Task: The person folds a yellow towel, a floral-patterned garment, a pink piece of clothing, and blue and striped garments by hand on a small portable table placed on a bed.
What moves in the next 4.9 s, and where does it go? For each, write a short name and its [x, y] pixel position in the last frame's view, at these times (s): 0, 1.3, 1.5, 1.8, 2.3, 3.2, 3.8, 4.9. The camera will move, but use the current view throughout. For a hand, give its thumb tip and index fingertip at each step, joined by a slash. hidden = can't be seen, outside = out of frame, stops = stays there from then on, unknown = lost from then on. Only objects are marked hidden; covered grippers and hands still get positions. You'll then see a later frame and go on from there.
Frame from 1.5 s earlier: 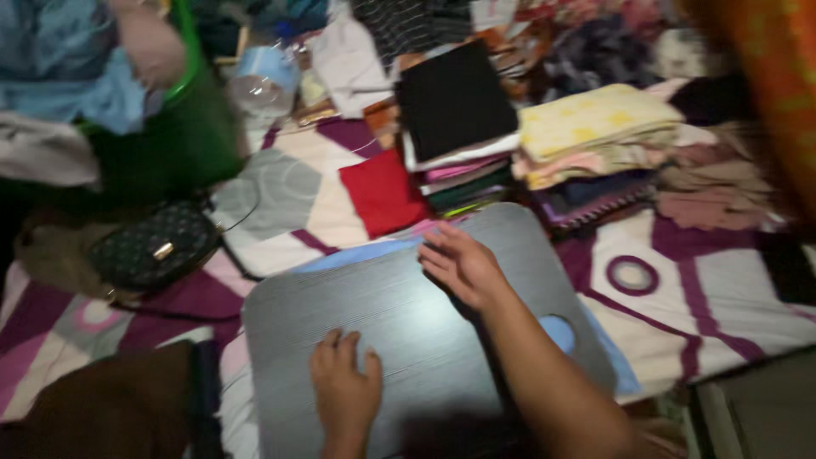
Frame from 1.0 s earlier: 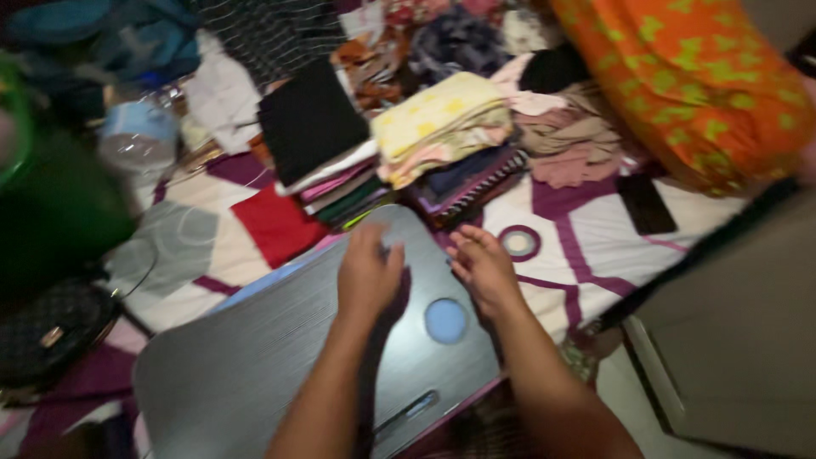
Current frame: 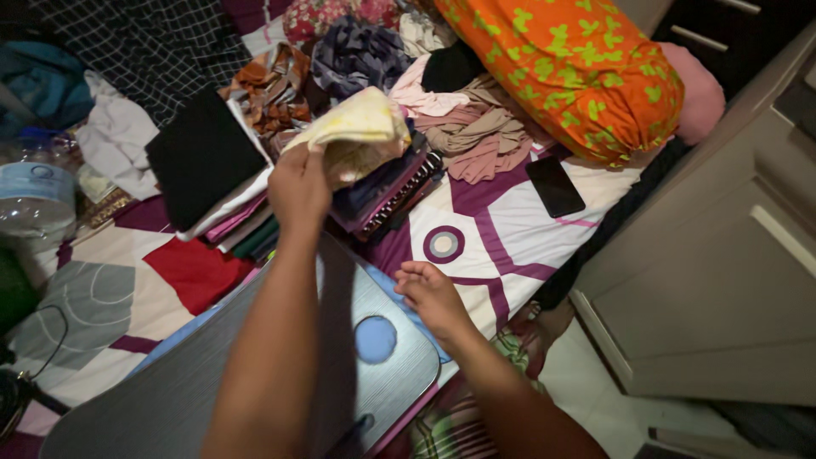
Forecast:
yellow patterned towel: [352, 125] outside outside [205, 445] outside outside outside [217, 457]
left hand: [317, 143]/[315, 146] outside outside outside/[187, 440] outside outside outside outside
right hand: [400, 286]/[400, 268] outside/[172, 444] outside [251, 397]/[244, 373] outside/[206, 451] [313, 331]/[311, 303] [327, 300]/[326, 291] [284, 366]/[280, 304]

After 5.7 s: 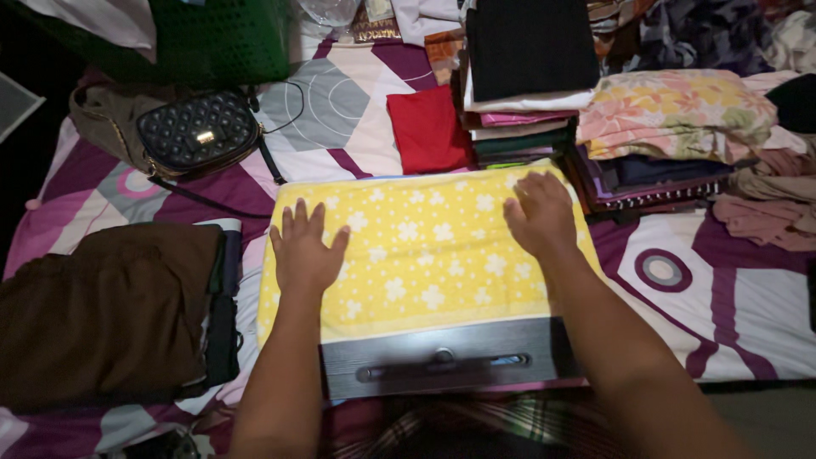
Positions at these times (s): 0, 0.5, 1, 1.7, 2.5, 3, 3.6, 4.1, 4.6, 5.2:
yellow patterned towel: [423, 252] [435, 262] [436, 263] [453, 270] [439, 298] [426, 276] [436, 272] [438, 269] [443, 274] [438, 294]
left hand: [347, 232]/[323, 207] [331, 369]/[332, 340] [270, 342]/[267, 325] [278, 321]/[245, 308] [193, 340]/[196, 331] [223, 239]/[220, 235] [421, 273]/[399, 235] [384, 276]/[357, 239] [384, 287]/[356, 249] [429, 268]/[437, 258]
right hand: [505, 206]/[518, 180] [570, 337]/[569, 312] [608, 331]/[599, 309] [677, 296]/[675, 289] [704, 304]/[691, 312] [638, 211]/[638, 219] [462, 279]/[477, 237] [594, 251]/[626, 245] [604, 267]/[589, 276] [572, 257]/[586, 247]

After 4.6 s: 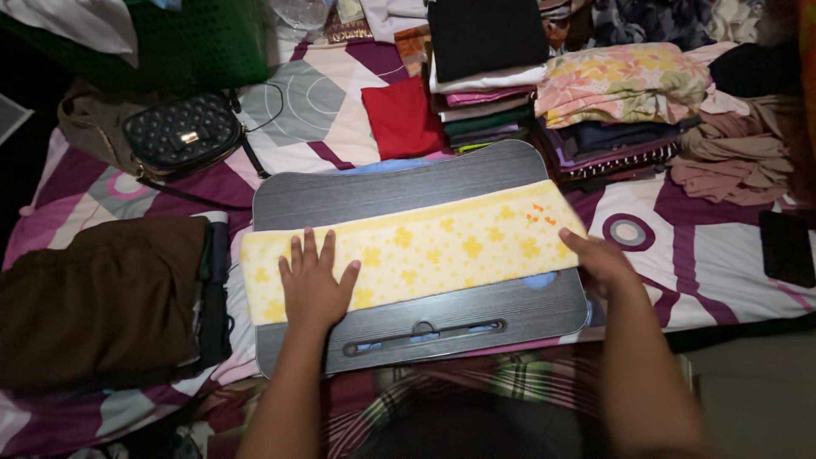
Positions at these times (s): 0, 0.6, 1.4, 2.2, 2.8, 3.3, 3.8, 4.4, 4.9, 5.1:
yellow patterned towel: [414, 251] [405, 264] [363, 271] [361, 271] [392, 259] [382, 269] [389, 274] [373, 115] [404, 108] [405, 110]
left hand: [357, 265]/[329, 232] [394, 240]/[403, 232] [361, 273]/[346, 244] [402, 277]/[384, 242] [389, 247]/[397, 228] [342, 279]/[318, 258] [344, 271]/[324, 247] [341, 244]/[330, 235] [349, 238]/[339, 233] [349, 235]/[338, 228]
right hand: [564, 233]/[554, 245] [522, 217]/[532, 206] [413, 297]/[412, 263] [461, 254]/[471, 250] [426, 276]/[413, 252] [400, 290]/[401, 252] [422, 273]/[412, 268] [384, 109]/[370, 96] [409, 124]/[404, 126] [414, 129]/[408, 132]

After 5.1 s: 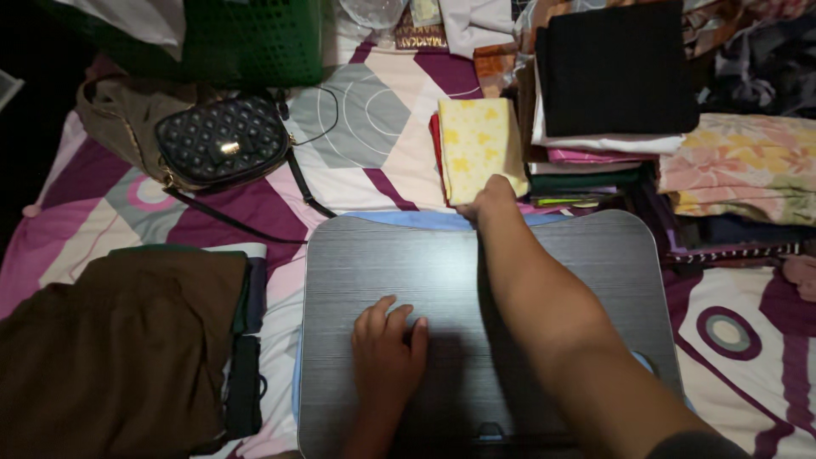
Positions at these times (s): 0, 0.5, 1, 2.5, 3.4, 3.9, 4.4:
pink and yellow floral garment: [742, 166] [742, 166] [742, 166] [593, 291] [450, 338] [455, 330] [478, 364]
left hand: [423, 321]/[408, 307] [427, 327]/[413, 311] [632, 306]/[625, 283] [676, 346]/[678, 345] [385, 364]/[370, 343] [361, 383]/[346, 371] [343, 436]/[339, 397]
right hand: [486, 170]/[475, 170] [506, 189]/[497, 197] [716, 267]/[695, 255] [667, 331]/[703, 299] [584, 372]/[588, 344] [623, 382]/[616, 360] [722, 419]/[726, 348]

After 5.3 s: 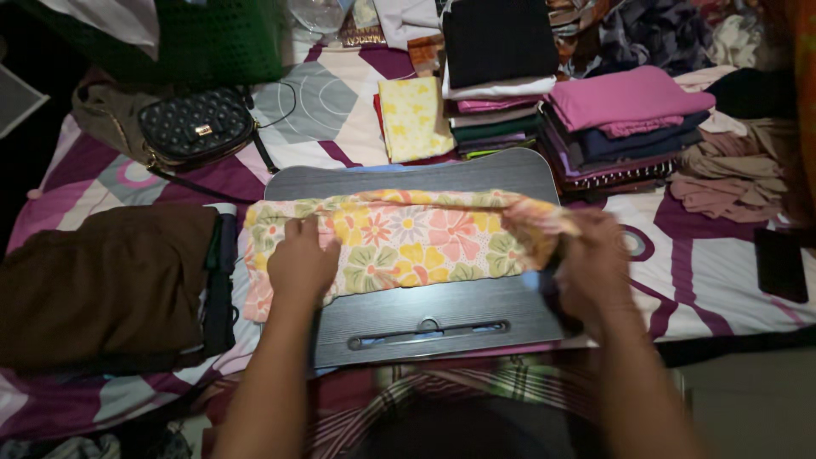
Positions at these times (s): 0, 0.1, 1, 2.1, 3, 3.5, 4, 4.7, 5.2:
pink and yellow floral garment: [408, 242] [419, 238] [429, 238] [425, 248] [410, 279] [432, 268] [419, 249] [418, 251] [410, 236]
left hand: [336, 241]/[313, 217] [333, 234]/[318, 208] [380, 247]/[388, 212] [389, 273]/[373, 266] [358, 257]/[349, 252] [303, 181]/[291, 184] [266, 140]/[255, 124] [340, 223]/[310, 193] [322, 194]/[301, 170]
right hand: [569, 237]/[565, 221] [612, 218]/[609, 205] [647, 262]/[642, 264] [603, 277]/[598, 271] [561, 246]/[565, 235] [571, 163]/[573, 163] [509, 162]/[517, 134] [488, 218]/[503, 183] [476, 186]/[488, 157]

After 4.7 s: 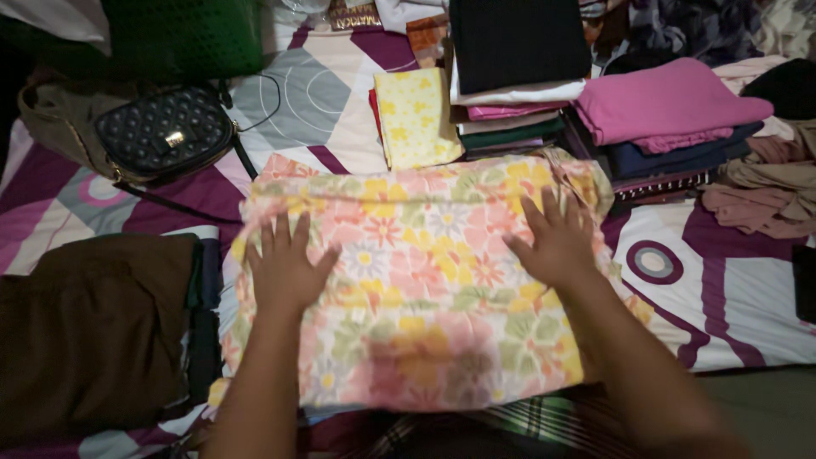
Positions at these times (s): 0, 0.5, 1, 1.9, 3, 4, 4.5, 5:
pink and yellow floral garment: [427, 280] [418, 263] [427, 275] [431, 296] [425, 254] [420, 297] [421, 290] [420, 297]
left hand: [337, 249]/[302, 213] [315, 216]/[290, 187] [336, 389]/[325, 355] [264, 416]/[283, 395] [349, 301]/[322, 260] [318, 285]/[291, 248] [327, 222]/[307, 191] [293, 218]/[286, 197]
right hand: [508, 241]/[528, 199] [496, 204]/[511, 168] [599, 346]/[608, 316] [617, 354]/[614, 326] [533, 286]/[544, 245] [547, 260]/[563, 232] [531, 222]/[557, 193] [545, 210]/[558, 208]

